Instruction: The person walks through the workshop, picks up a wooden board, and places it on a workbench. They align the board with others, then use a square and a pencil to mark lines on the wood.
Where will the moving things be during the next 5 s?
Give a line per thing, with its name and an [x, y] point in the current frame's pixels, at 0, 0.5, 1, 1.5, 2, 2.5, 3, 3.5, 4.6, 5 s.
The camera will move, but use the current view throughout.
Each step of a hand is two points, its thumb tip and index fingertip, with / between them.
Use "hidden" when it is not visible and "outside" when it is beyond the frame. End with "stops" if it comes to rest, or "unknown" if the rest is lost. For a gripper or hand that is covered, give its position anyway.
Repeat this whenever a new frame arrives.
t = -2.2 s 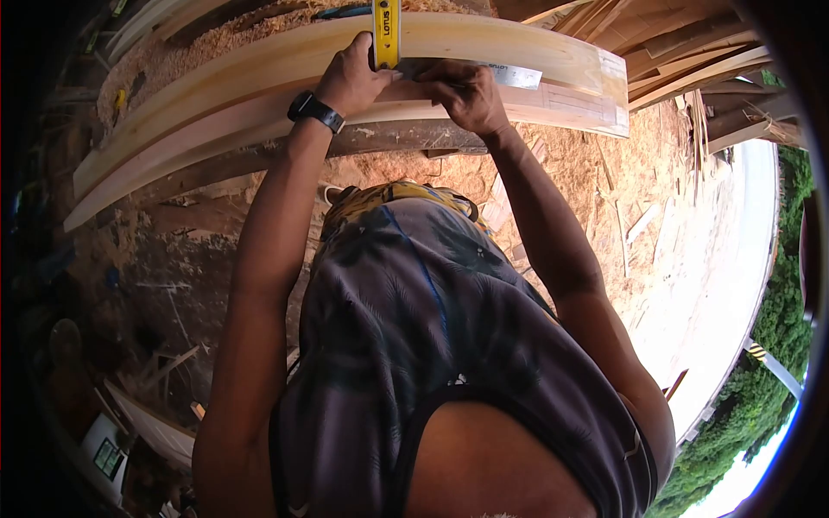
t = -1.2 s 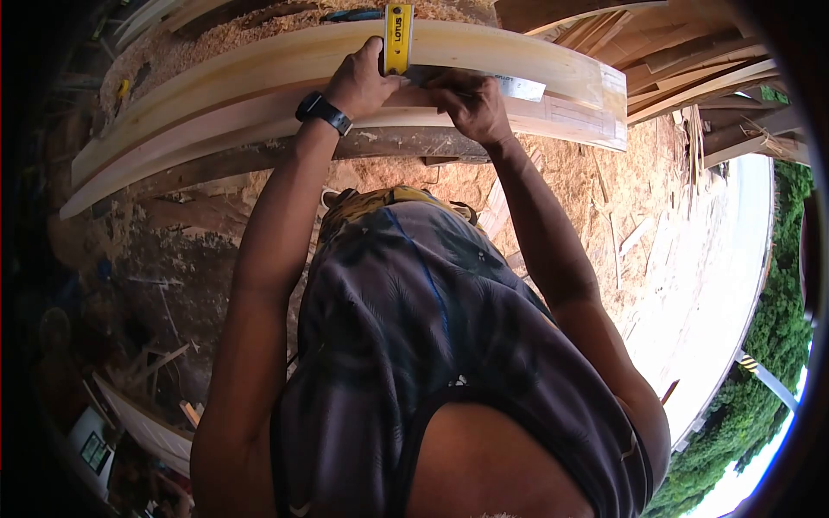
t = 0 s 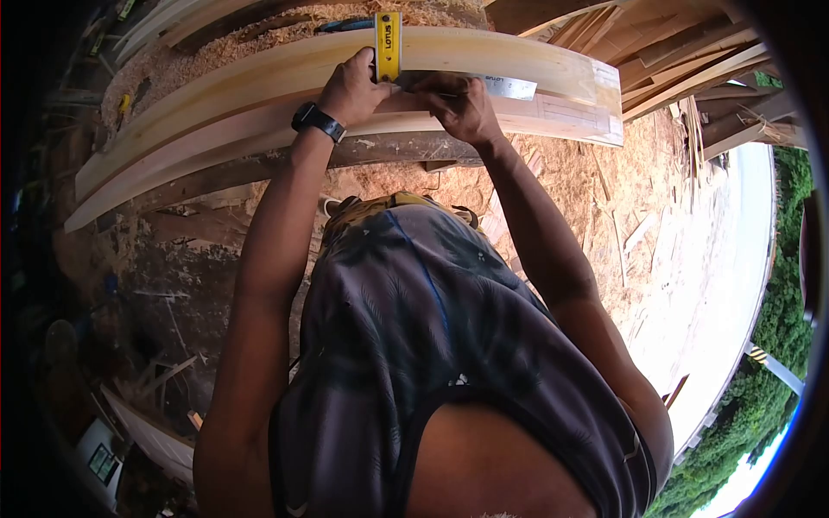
try square with yellow handle and steel blade: [413, 78] [412, 79] [418, 79] [321, 88] [285, 98] stops
short dark pencil: [438, 93] [439, 93] [443, 68] [444, 66] [412, 63] [414, 65] [405, 58] [326, 100] [309, 100] [312, 100]
left hand: [396, 85]/[382, 65] [395, 84]/[384, 65] [395, 82]/[383, 60] [297, 99]/[289, 85] [262, 98]/[261, 80] stops
right hand: [428, 97]/[416, 89] [430, 100]/[415, 90] [452, 75]/[442, 66] [444, 73]/[438, 56] [404, 73]/[401, 56] [404, 73]/[402, 61] [406, 72]/[403, 59] [313, 102]/[309, 101] [301, 101]/[299, 102] [302, 103]/[298, 104]

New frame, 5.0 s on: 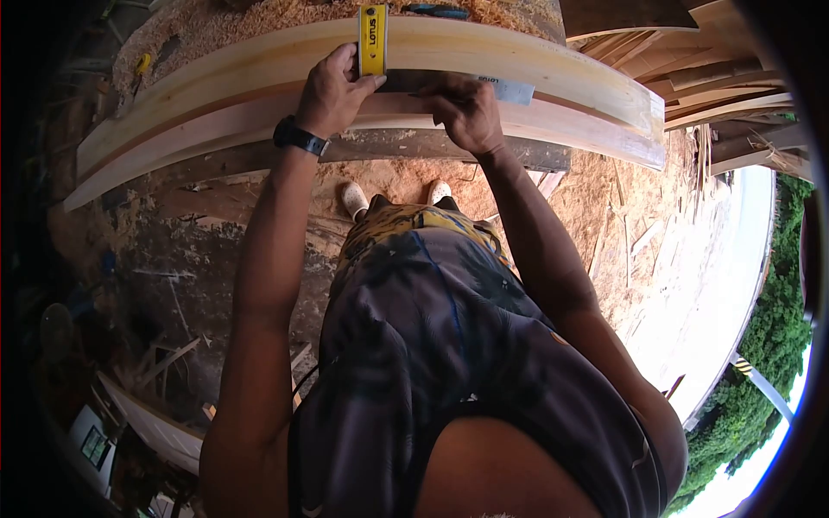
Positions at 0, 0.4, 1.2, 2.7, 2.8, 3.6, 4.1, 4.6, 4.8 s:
short dark pencil: [446, 96] [438, 93] [434, 96] [434, 97] [434, 97] [423, 96] [421, 97] [539, 59] [553, 77]
right hand: [434, 96]/[425, 95] [427, 93]/[420, 90] [420, 95]/[414, 93] [419, 95]/[414, 92] [418, 95]/[413, 92] [411, 95]/[405, 93] [413, 94]/[405, 93] [531, 65]/[531, 57] [544, 93]/[547, 72]

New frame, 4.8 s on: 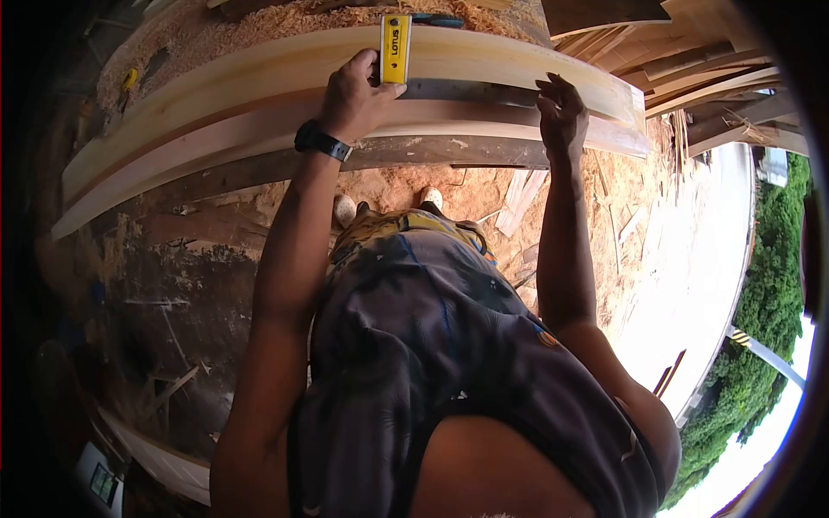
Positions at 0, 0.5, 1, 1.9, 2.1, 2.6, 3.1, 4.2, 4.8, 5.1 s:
try square with yellow handle and steel blade: [425, 88] [426, 88] [280, 105] [277, 107] [279, 105] [279, 104] [281, 104] [274, 107] stops
short dark pencil: [556, 82] [548, 86] [421, 65] [414, 69] [414, 69] [414, 65] [414, 66] [340, 96] [299, 116] [295, 117]
left hand: [403, 83]/[393, 68] [398, 85]/[386, 69] [257, 98]/[256, 90] [253, 101]/[240, 68] [256, 111]/[224, 63] [252, 119]/[262, 73] [253, 117]/[265, 90] stops
right hand: [548, 96]/[550, 76] [537, 102]/[539, 85] [423, 84]/[415, 77] [413, 84]/[409, 79] [409, 86]/[405, 80] [415, 84]/[409, 78] [414, 84]/[409, 77] [326, 89]/[325, 97] [281, 123]/[282, 120] [282, 117]/[279, 116]

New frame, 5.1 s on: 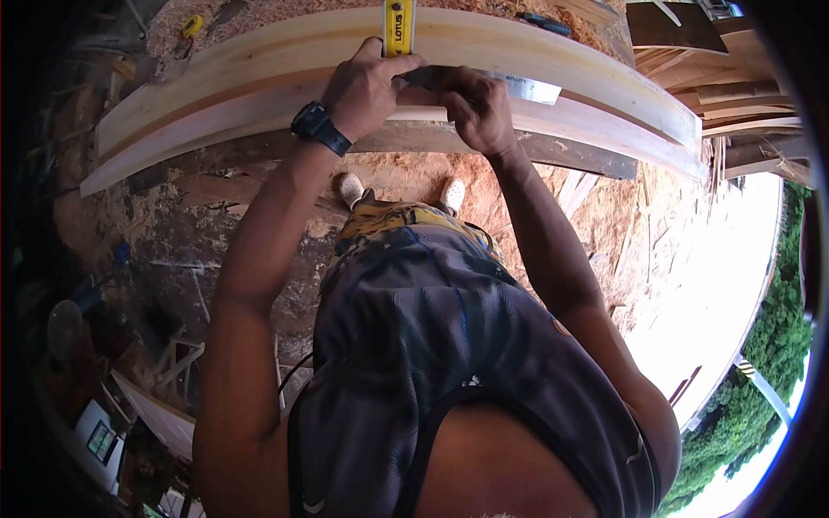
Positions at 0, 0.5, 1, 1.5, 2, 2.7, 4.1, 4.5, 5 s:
try square with yellow handle and steel blade: [425, 76] [425, 75] [425, 75] [426, 76] [424, 76] [424, 76] [287, 84] stops
short dark pencil: [464, 93] [453, 91] [456, 93] [449, 94] [449, 94] [449, 95] [437, 52] [425, 53] [424, 53]
left hand: [400, 80]/[423, 58] [400, 80]/[424, 59] [398, 79]/[423, 58] [401, 79]/[423, 62] [399, 79]/[424, 58] [399, 79]/[423, 59] [262, 99]/[271, 75] [254, 103]/[262, 79] [254, 101]/[263, 77]
right hand: [451, 90]/[442, 87] [452, 90]/[443, 87] [452, 90]/[443, 88] [442, 93]/[433, 87] [443, 94]/[431, 88] [444, 94]/[432, 88] [440, 64]/[440, 52] [421, 69]/[419, 56] [420, 71]/[419, 57]

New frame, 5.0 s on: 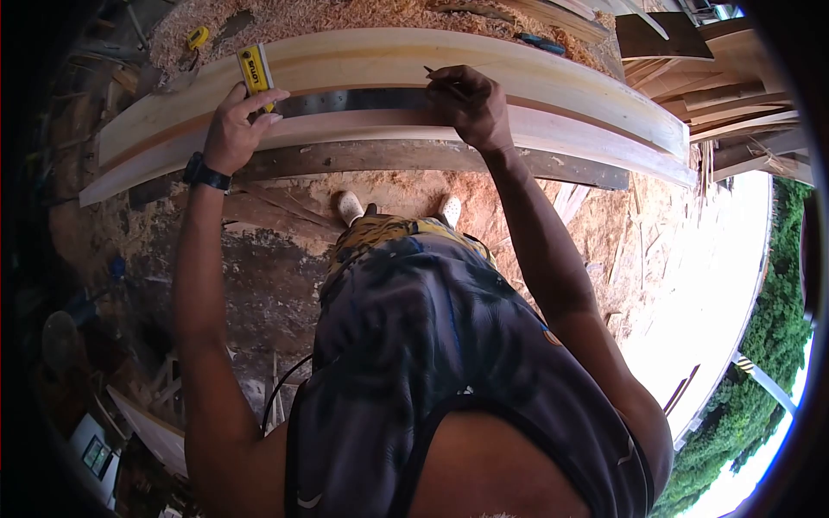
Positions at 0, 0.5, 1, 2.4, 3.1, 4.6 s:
short dark pencil: [438, 76] [432, 73] [426, 66] [315, 118] [304, 119] [303, 118]
right hand: [435, 94]/[434, 79] [433, 96]/[433, 82] [427, 76]/[428, 71] [302, 120]/[298, 116] [297, 120]/[292, 118] [294, 119]/[288, 114]

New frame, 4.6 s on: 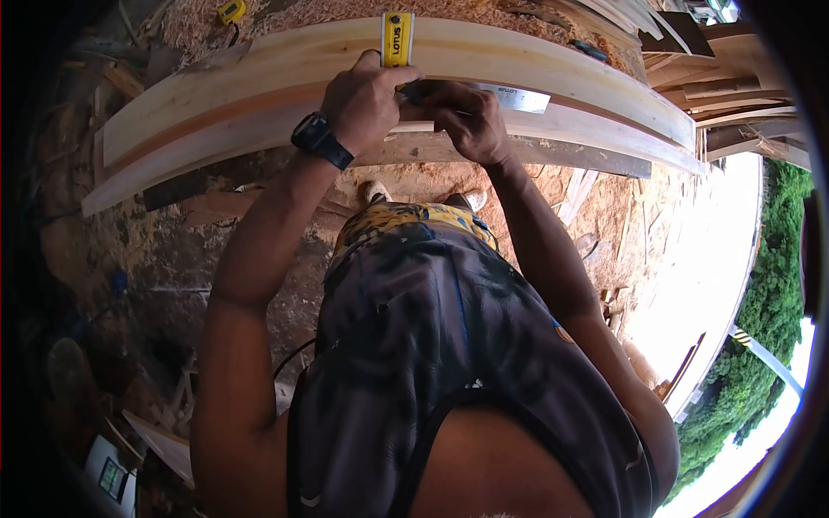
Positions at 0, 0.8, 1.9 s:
try square with yellow handle and steel blade: [421, 88] [420, 88] [274, 109]
short dark pencil: [448, 107] [445, 108] [403, 64]
left hand: [399, 94]/[417, 72] [397, 96]/[416, 74] [242, 123]/[255, 96]
right hand: [439, 107]/[428, 101] [438, 108]/[428, 102] [413, 88]/[406, 72]

